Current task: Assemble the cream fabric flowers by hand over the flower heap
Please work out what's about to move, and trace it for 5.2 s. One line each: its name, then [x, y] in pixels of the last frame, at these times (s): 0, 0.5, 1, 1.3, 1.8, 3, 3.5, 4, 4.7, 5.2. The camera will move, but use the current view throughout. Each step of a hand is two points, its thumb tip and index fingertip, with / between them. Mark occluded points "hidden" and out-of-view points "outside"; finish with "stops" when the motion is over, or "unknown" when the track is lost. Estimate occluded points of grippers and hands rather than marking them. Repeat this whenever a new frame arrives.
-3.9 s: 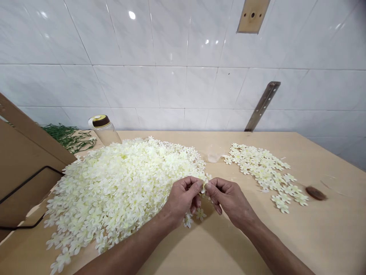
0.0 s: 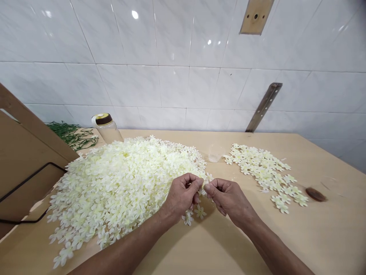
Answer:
cream fabric flower: [204, 186] [207, 184] [203, 183] [204, 184] [205, 186] [206, 182] [206, 187] [209, 185] stops
small stack of cream fabric flowers: [202, 186] [196, 178] [201, 183] [202, 184] [203, 186] [203, 183] [200, 179] [196, 175] [198, 175] [202, 177]
left hand: [204, 179]/[201, 188] [193, 171]/[192, 179] [201, 178]/[199, 185] [202, 181]/[201, 188] [205, 179]/[202, 189] [205, 179]/[202, 189] [198, 172]/[193, 182] [196, 169]/[193, 177] [197, 171]/[193, 180] [199, 172]/[196, 180]
right hand: [205, 185]/[212, 197] [210, 178]/[216, 196] [210, 179]/[203, 179] [205, 184]/[206, 192] [206, 183]/[211, 198] [206, 186]/[213, 201] [208, 186]/[210, 198] [212, 180]/[213, 192] [214, 179]/[212, 185] [214, 180]/[214, 190]

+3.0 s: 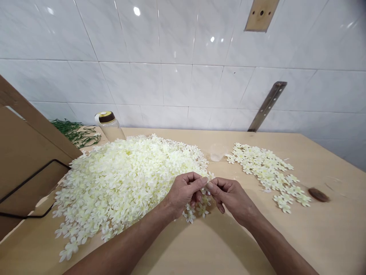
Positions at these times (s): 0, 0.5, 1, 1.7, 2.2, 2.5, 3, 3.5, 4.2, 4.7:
cream fabric flower: [208, 181] [209, 185] [212, 183] [214, 181] [217, 182] [222, 173] [214, 172] [204, 173] [213, 172] [217, 170]
small stack of cream fabric flowers: [206, 182] [202, 177] [199, 174] [201, 173] [205, 176] [193, 171] [195, 173] [198, 177] [201, 183] [201, 179]
left hand: [208, 178]/[204, 187] [201, 170]/[195, 180] [199, 168]/[196, 175] [200, 169]/[196, 178] [202, 170]/[198, 178] [189, 166]/[187, 176] [192, 170]/[190, 178] [196, 175]/[195, 182] [200, 181]/[198, 188] [199, 180]/[199, 183]
right hand: [209, 185]/[215, 199] [210, 184]/[212, 196] [214, 179]/[215, 191] [217, 177]/[215, 184] [217, 178]/[217, 189] [226, 170]/[222, 175] [217, 175]/[212, 178] [210, 177]/[204, 178] [208, 178]/[208, 187] [208, 178]/[207, 185]

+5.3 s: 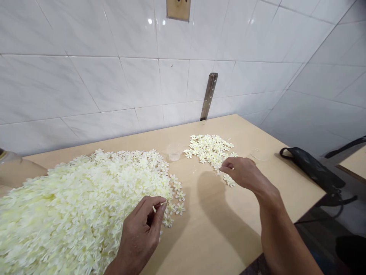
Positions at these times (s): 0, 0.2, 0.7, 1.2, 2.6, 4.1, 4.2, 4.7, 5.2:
cream fabric flower: [219, 170] [230, 174] [229, 177] [234, 180] [234, 184] stops
small stack of cream fabric flowers: [166, 202] [168, 203] [169, 205] [171, 206] [172, 203] [124, 162] [128, 161] [146, 155] [148, 155]
left hand: [163, 208]/[164, 205] [165, 210]/[168, 209] [166, 210]/[169, 210] [167, 211]/[170, 211] [174, 204]/[176, 216] [119, 162]/[122, 176] [121, 163]/[128, 174] [112, 162]/[122, 168] [112, 164]/[124, 168]
right hand: [223, 168]/[224, 172] [233, 173]/[233, 174] [231, 175]/[232, 176] [232, 180]/[232, 179] [177, 205]/[166, 208] [125, 169]/[115, 153] [130, 166]/[121, 155] [152, 149]/[151, 158] [145, 155]/[152, 169]

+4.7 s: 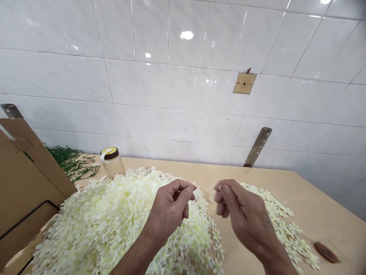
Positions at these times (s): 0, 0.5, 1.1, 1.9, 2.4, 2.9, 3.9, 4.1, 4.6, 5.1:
small stack of cream fabric flowers: [217, 191] [219, 192] [201, 194] [203, 195] [206, 196] [204, 197] [208, 199] [205, 202] [209, 206] [204, 203]
left hand: [194, 187]/[194, 194] [197, 189]/[198, 195] [200, 189]/[204, 202] [202, 190]/[201, 203] [204, 192]/[198, 210] [204, 191]/[199, 212] [205, 194]/[204, 207] [203, 192]/[200, 203] [208, 199]/[201, 211] [203, 193]/[195, 209]
right hand: [226, 189]/[218, 195] [221, 192]/[219, 204] [207, 200]/[200, 176] [206, 200]/[202, 199] [202, 209]/[201, 186] [205, 203]/[206, 217] [206, 204]/[204, 197] [203, 210]/[200, 196] [211, 214]/[202, 202] [205, 210]/[199, 202]

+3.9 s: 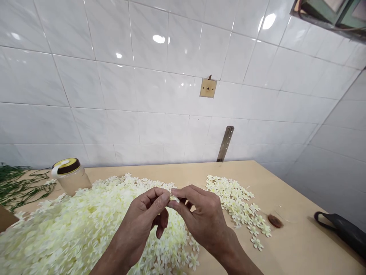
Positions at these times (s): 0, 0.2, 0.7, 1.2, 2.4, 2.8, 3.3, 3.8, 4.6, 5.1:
small stack of cream fabric flowers: [174, 198] [171, 201] [175, 204] [171, 202] [176, 190] [172, 197] [180, 187] [182, 190] [188, 183] [184, 186]
left hand: [171, 193]/[172, 206] [168, 191]/[167, 203] [173, 197]/[169, 211] [170, 192]/[163, 210] [164, 193]/[165, 196] [154, 188]/[157, 190] [145, 184]/[149, 185] [147, 186]/[150, 189] [162, 194]/[162, 197] [162, 193]/[165, 198]
right hand: [173, 202]/[170, 197] [170, 209]/[167, 195] [177, 211]/[169, 202] [172, 208]/[166, 202] [182, 194]/[170, 190] [175, 200]/[169, 199] [181, 186]/[180, 195] [182, 185]/[181, 190] [192, 177]/[187, 187] [181, 189]/[178, 183]

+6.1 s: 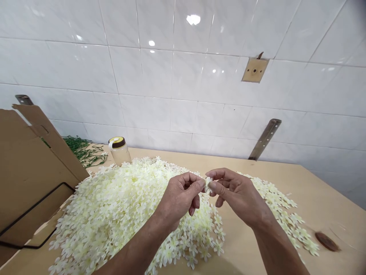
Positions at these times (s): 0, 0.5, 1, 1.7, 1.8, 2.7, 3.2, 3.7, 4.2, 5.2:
small stack of cream fabric flowers: [208, 183] [205, 179] [217, 181] [214, 181] [212, 181] [198, 179] [201, 179] [204, 180] [194, 172] [200, 180]
left hand: [206, 180]/[204, 190] [200, 176]/[198, 185] [201, 176]/[198, 178] [196, 174]/[194, 175] [195, 174]/[193, 174] [199, 176]/[198, 179] [200, 175]/[199, 180] [204, 178]/[201, 179] [193, 171]/[190, 171] [201, 176]/[200, 180]
right hand: [211, 183]/[208, 178] [214, 177]/[216, 185] [220, 172]/[219, 174] [216, 172]/[215, 177] [213, 173]/[212, 177] [203, 183]/[201, 181] [207, 179]/[202, 181] [208, 177]/[205, 182] [215, 169]/[210, 180] [205, 179]/[203, 182]

